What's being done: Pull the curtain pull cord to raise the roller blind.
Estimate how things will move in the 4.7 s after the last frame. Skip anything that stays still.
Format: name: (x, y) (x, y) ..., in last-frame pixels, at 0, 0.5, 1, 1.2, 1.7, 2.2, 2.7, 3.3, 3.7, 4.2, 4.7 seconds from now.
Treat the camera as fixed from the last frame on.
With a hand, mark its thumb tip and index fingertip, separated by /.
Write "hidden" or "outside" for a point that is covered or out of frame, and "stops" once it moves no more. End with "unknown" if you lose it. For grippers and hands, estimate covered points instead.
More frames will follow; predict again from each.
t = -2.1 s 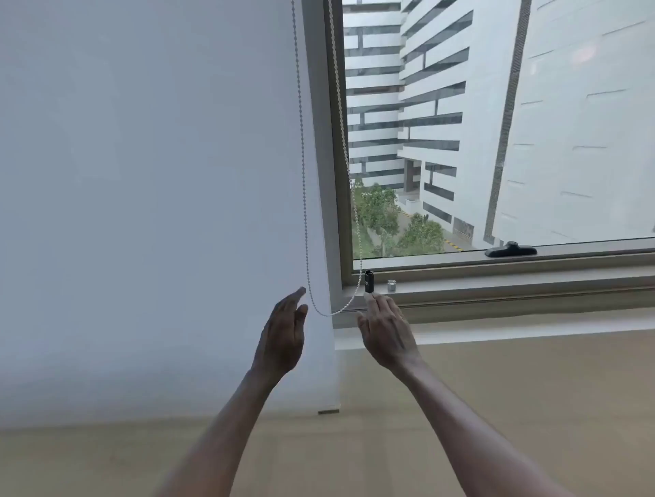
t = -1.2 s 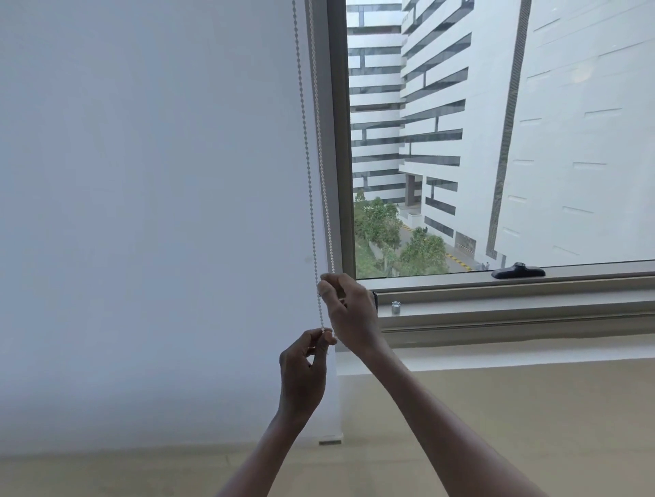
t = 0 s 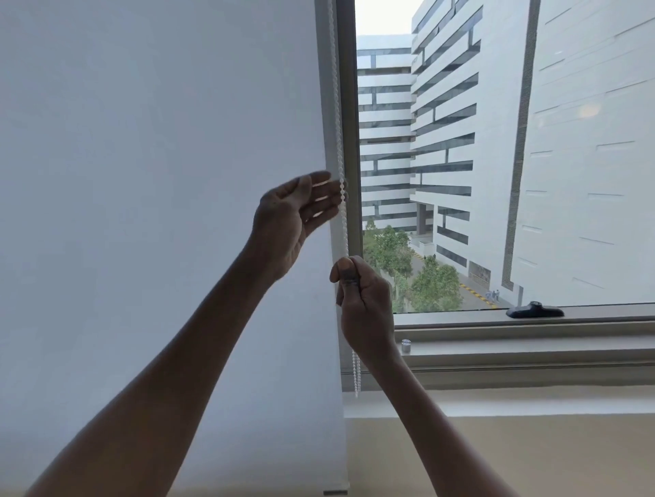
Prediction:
white beaded pull cord: (345, 225) (326, 211) (289, 181) (291, 186) (319, 187) (333, 186) (318, 189) (291, 168) (292, 182) (314, 197) (314, 179)
white roller blind: (166, 246) (157, 222) (138, 195) (134, 192) (138, 185) (147, 171) (145, 167) (142, 161) (137, 152) (141, 149) (153, 138)
left hand: (305, 183)/(330, 180) (311, 84)/(328, 89) (293, 186)/(304, 196) (293, 202)/(303, 216) (315, 253)/(315, 288) (273, 110)/(323, 113) (301, 49)/(317, 58) (291, 172)/(302, 183) (293, 235)/(306, 247) (309, 279)/(323, 293) (319, 329)/(336, 349)
right hand: (347, 264)/(333, 282) (331, 284)/(319, 305) (316, 315)/(296, 315) (321, 221)/(302, 185) (312, 136)/(291, 149) (335, 234)/(318, 251) (317, 284)/(302, 302) (308, 315)/(287, 315) (307, 195)/(288, 187) (303, 107)/(280, 112) (308, 179)/(287, 192)

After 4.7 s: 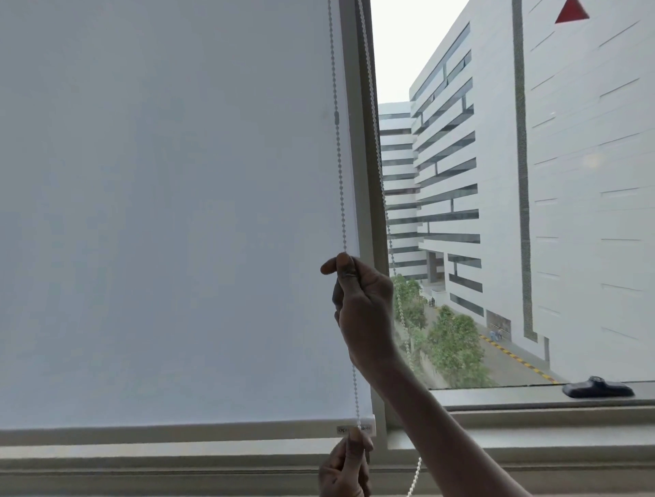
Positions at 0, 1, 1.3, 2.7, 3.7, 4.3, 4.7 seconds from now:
white beaded pull cord: (345, 251) (354, 258) (347, 261) (327, 254) (336, 259) (335, 244) (325, 231)
white roller blind: (179, 215) (186, 199) (179, 189) (163, 170) (152, 135) (153, 123) (152, 100)
left hand: (353, 427)/(378, 459) (307, 153)/(349, 151) (317, 126)/(352, 123) (329, 261)/(345, 279) (346, 332)/(362, 347) (306, 112)/(340, 116) (313, 94)/(333, 100)
right hand: (344, 257)/(322, 273) (356, 344)/(341, 365) (352, 380)/(334, 401) (347, 248)/(320, 250) (328, 160)/(307, 166) (332, 202)/(316, 212) (323, 249)/(308, 261)

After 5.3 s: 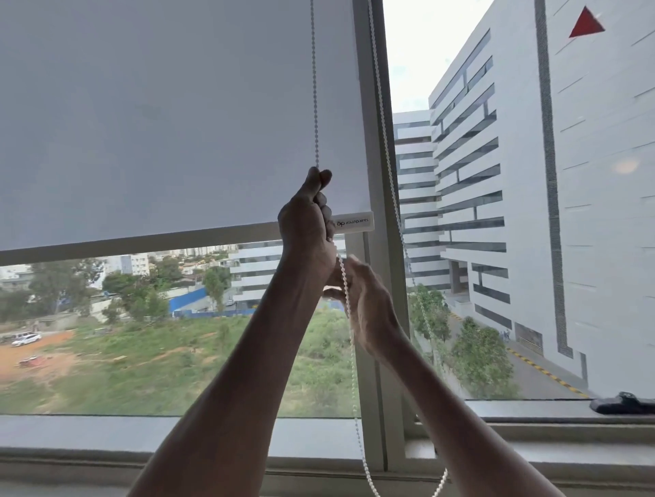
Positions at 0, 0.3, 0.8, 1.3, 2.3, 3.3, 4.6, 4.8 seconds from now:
white beaded pull cord: (341, 261) (338, 242) (343, 244) (346, 245) (342, 253) (349, 246) (343, 223) (343, 222)
white roller blind: (180, 123) (166, 107) (155, 91) (158, 79) (167, 51) (140, 24) outside outside
left hand: (320, 175)/(331, 178) (337, 204)/(343, 221) (346, 253)/(362, 272) (331, 253)/(358, 259) (334, 186)/(343, 192) (353, 247)/(365, 271) (336, 142)/(349, 146) (341, 151)/(353, 157)
right hand: (346, 257)/(315, 263) (344, 152)/(318, 165) (341, 161)/(320, 164) (347, 197)/(330, 204) (343, 276)/(342, 298) (342, 181)/(326, 186) (346, 268)/(334, 287) (345, 279)/(337, 302)

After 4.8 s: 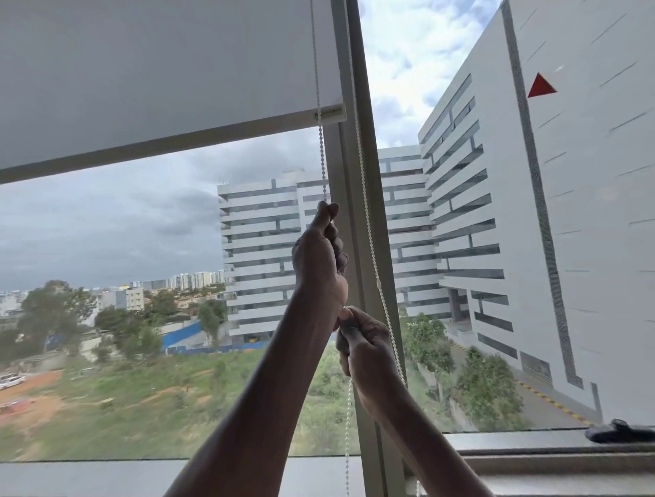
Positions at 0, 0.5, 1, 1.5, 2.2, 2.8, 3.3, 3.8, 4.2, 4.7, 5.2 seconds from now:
white beaded pull cord: (336, 266) (328, 253) (326, 255) (333, 258) (347, 249) (343, 260) (340, 251) (327, 247) (328, 252) (340, 257) (346, 247)
white roller blind: (169, 75) (170, 56) (162, 61) (151, 69) (159, 63) (179, 59) (179, 44) (169, 35) (160, 45) (150, 46) (125, 40)
left hand: (332, 207)/(342, 213) (333, 271)/(341, 282) (329, 273)/(345, 284) (344, 278)/(352, 296) (338, 299)/(357, 296) (335, 185)/(344, 185) (336, 217)/(345, 219) (333, 266)/(340, 271) (333, 268)/(344, 278) (346, 273)/(346, 297) (335, 296)/(354, 303)
right hand: (340, 315)/(332, 337) (341, 369)/(336, 392) (347, 224)/(323, 233) (331, 190)/(312, 193) (343, 261)/(329, 273) (343, 278)/(337, 296) (341, 311)/(342, 333) (336, 354)/(336, 375) (348, 260)/(321, 269) (341, 199)/(323, 205) (346, 259)/(333, 275)

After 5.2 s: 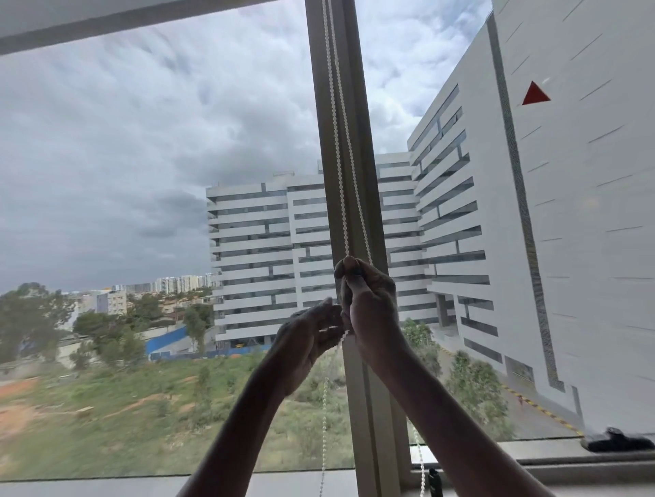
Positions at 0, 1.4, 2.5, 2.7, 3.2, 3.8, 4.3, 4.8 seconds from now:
white beaded pull cord: (347, 251) (322, 259) (334, 270) (338, 263) (334, 262) (328, 262) (302, 253) (331, 251)
white roller blind: (107, 16) (93, 21) (42, 36) (45, 39) (66, 37) (71, 47) (57, 40) (57, 34)
left hand: (333, 303)/(354, 311) (328, 276)/(337, 282) (341, 299)/(353, 310) (347, 311)/(350, 322) (323, 195)/(348, 194) (315, 208)/(329, 216) (303, 259)/(315, 271) (335, 257)/(347, 276)
right hand: (346, 264)/(332, 281) (332, 390)/(323, 408) (329, 206)/(311, 211) (333, 224)/(317, 233) (332, 294)/(319, 311) (332, 319)/(323, 340) (335, 295)/(311, 299) (330, 187)/(308, 190)

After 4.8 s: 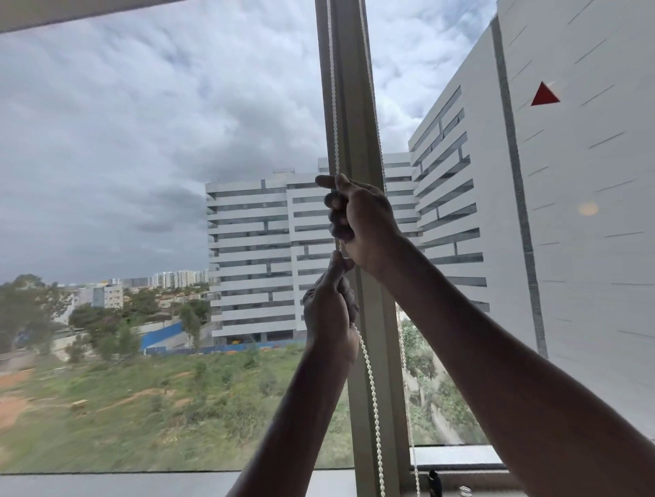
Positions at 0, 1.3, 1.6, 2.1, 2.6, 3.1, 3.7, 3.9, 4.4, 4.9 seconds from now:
white beaded pull cord: (339, 248) (346, 271) (337, 263) (331, 255) (344, 258) (356, 255) (340, 259) (341, 262) (330, 260) (339, 254)
white roller blind: (61, 10) (64, 28) (59, 28) (52, 31) (46, 36) (73, 27) (69, 20) (63, 22) (57, 10) (53, 11)
left hand: (343, 254)/(356, 273) (338, 177)/(350, 178) (334, 219)/(340, 223) (333, 264)/(344, 272) (351, 266)/(348, 284) (338, 265)/(365, 272) (326, 169)/(347, 171) (325, 170)/(343, 177) (322, 214)/(335, 219) (342, 271)/(353, 276)
right hand: (340, 182)/(317, 184) (344, 286)/(331, 304) (339, 322)/(329, 341) (345, 268)/(322, 275) (345, 194)/(325, 192) (356, 221)/(339, 230) (341, 290)/(327, 308) (342, 294)/(328, 313) (364, 264)/(335, 267) (344, 173)/(322, 179)

